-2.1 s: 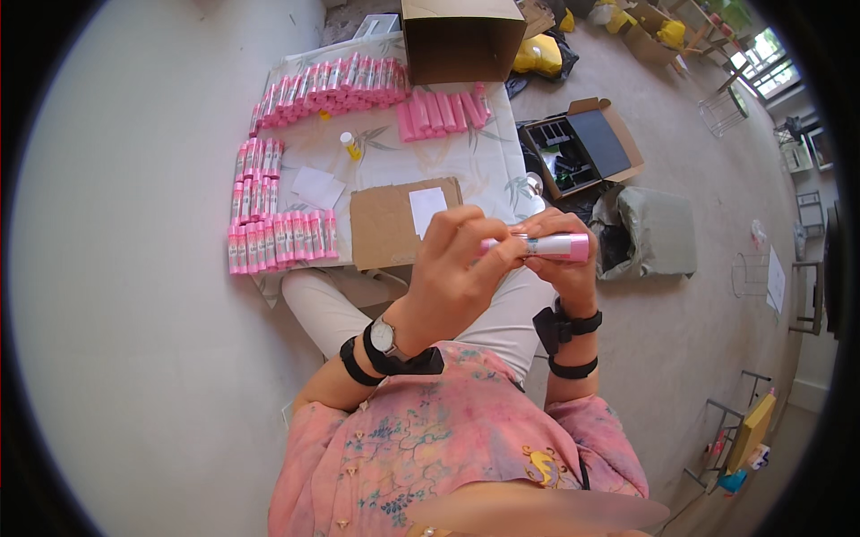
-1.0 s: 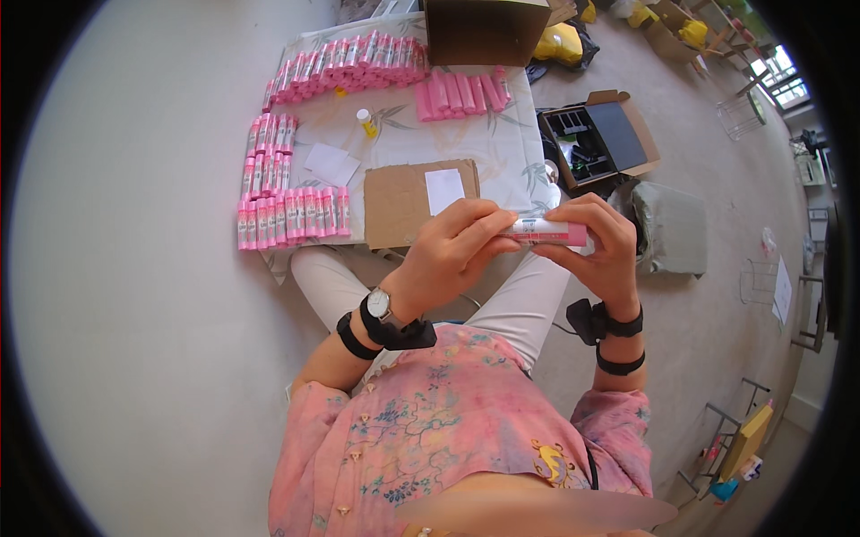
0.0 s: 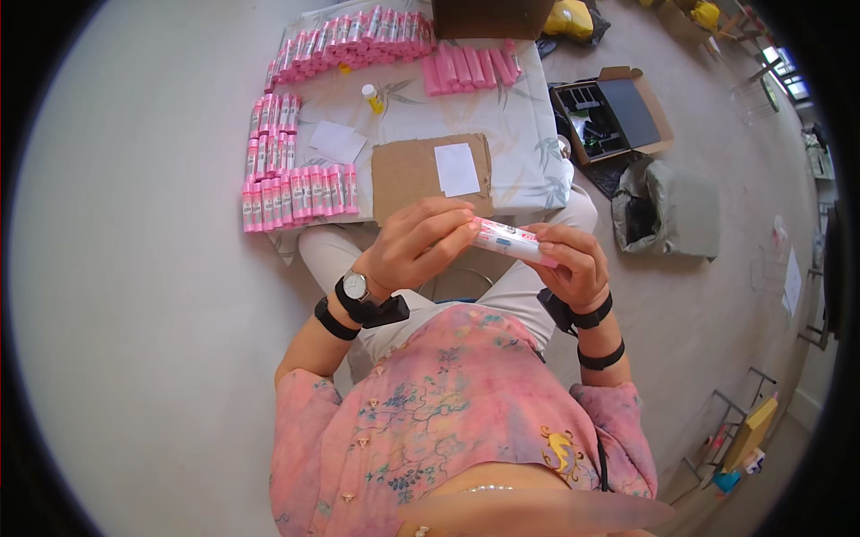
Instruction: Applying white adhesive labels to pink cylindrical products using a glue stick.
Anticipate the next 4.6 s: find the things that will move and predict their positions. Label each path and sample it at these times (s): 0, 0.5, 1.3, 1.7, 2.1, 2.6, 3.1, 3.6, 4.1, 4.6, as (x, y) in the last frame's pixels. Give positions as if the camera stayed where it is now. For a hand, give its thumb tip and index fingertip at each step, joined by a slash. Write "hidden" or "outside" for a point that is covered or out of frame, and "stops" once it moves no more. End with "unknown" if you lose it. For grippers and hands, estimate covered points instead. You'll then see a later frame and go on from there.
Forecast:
pink roll with white label: (511, 242) (497, 227) (458, 183) (447, 188) (442, 187) (436, 188) (430, 189) (436, 196) (336, 184) (339, 181)
left hand: (468, 239)/(474, 228) (452, 229)/(456, 219) (458, 192)/(450, 162) (443, 174)/(445, 166) (435, 168)/(439, 167) (435, 172)/(439, 177) (422, 164)/(430, 173) (434, 192)/(439, 189) (351, 191)/(334, 183) (347, 190)/(334, 180)
right hand: (519, 254)/(546, 246) (496, 249)/(514, 198) (468, 207)/(460, 184) (456, 220)/(450, 185) (460, 204)/(444, 185) (446, 205)/(432, 201) (441, 206)/(423, 196) (446, 204)/(427, 204) (443, 233)/(439, 219) (451, 230)/(447, 217)

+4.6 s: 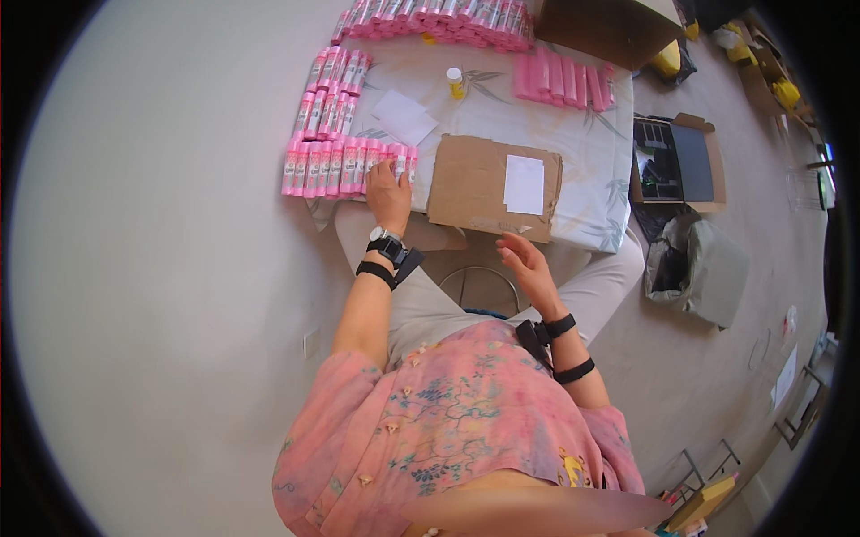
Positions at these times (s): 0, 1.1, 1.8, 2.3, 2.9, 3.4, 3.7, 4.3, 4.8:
plain pink roll: (520, 77) (521, 75) (537, 146) (575, 220) (567, 245) (562, 257) (557, 264) (561, 262) (569, 260)
left hand: (405, 175)/(393, 162) (523, 88)/(509, 82) (521, 167)/(517, 150) (531, 225)/(548, 218) (550, 243)/(552, 223) (549, 244)/(548, 231) (549, 233)/(547, 225) (549, 235)/(541, 223) (551, 235)/(536, 223)
right hand: (505, 252)/(503, 235) (550, 241)/(546, 229) (562, 212)/(561, 193) (554, 216)/(556, 198) (548, 245)/(568, 204) (538, 251)/(555, 216) (534, 261)/(549, 218) (528, 268)/(541, 229) (536, 262)/(560, 230)

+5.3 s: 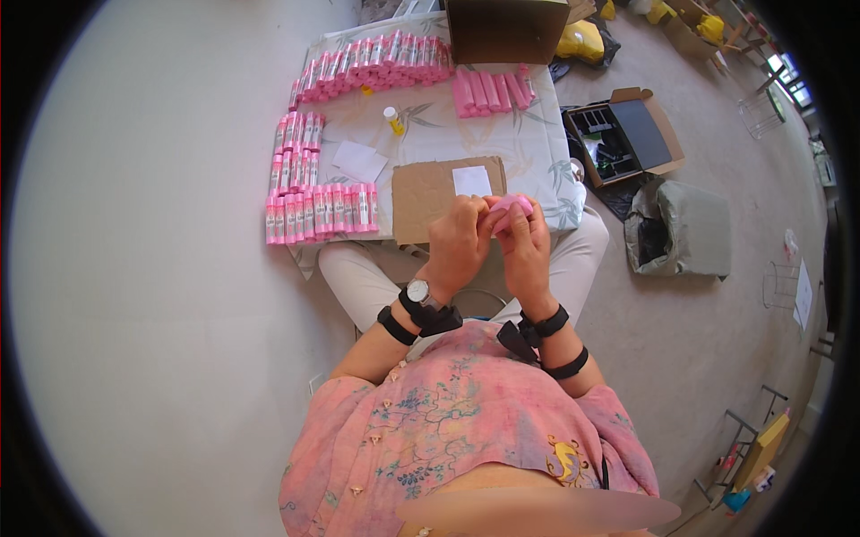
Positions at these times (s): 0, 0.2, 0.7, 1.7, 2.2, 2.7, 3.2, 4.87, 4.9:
plain pink roll: (508, 215) (508, 213) (499, 217) (525, 220) (523, 218) (495, 225) (505, 223) (506, 249) (506, 249)
left hand: (496, 212)/(485, 207) (500, 210)/(486, 203) (455, 183)/(457, 191) (499, 264)/(504, 258) (492, 247)/(482, 245) (493, 240)/(490, 235) (508, 240)/(503, 236) (506, 272)/(503, 267) (506, 269)/(500, 263)
right hand: (518, 206)/(507, 194) (523, 205)/(508, 195) (531, 199)/(508, 188) (566, 215)/(550, 197) (565, 214)/(547, 198) (521, 209)/(504, 203) (524, 191)/(510, 191) (538, 188)/(526, 196) (538, 190)/(526, 195)

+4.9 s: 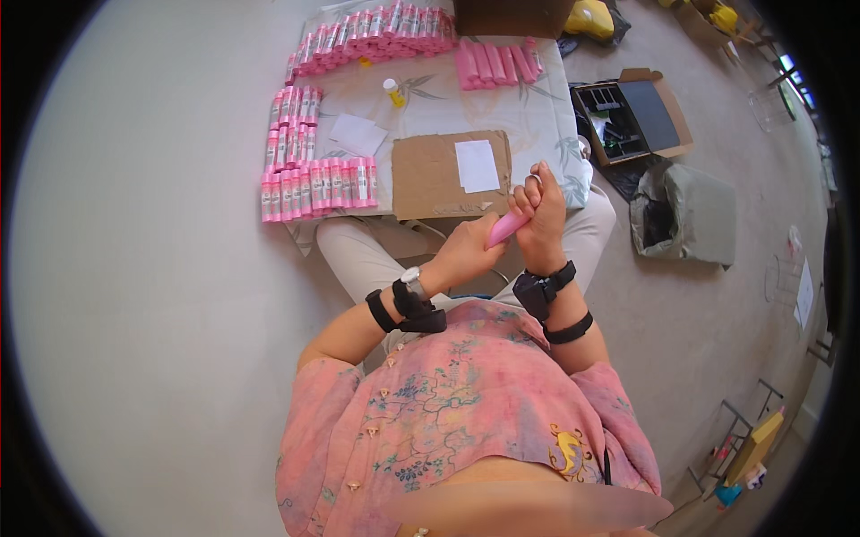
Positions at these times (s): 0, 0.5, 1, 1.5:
left hand: (510, 244)/(504, 237) (514, 237)/(504, 243) (502, 218)/(505, 242) (499, 218)/(513, 247)

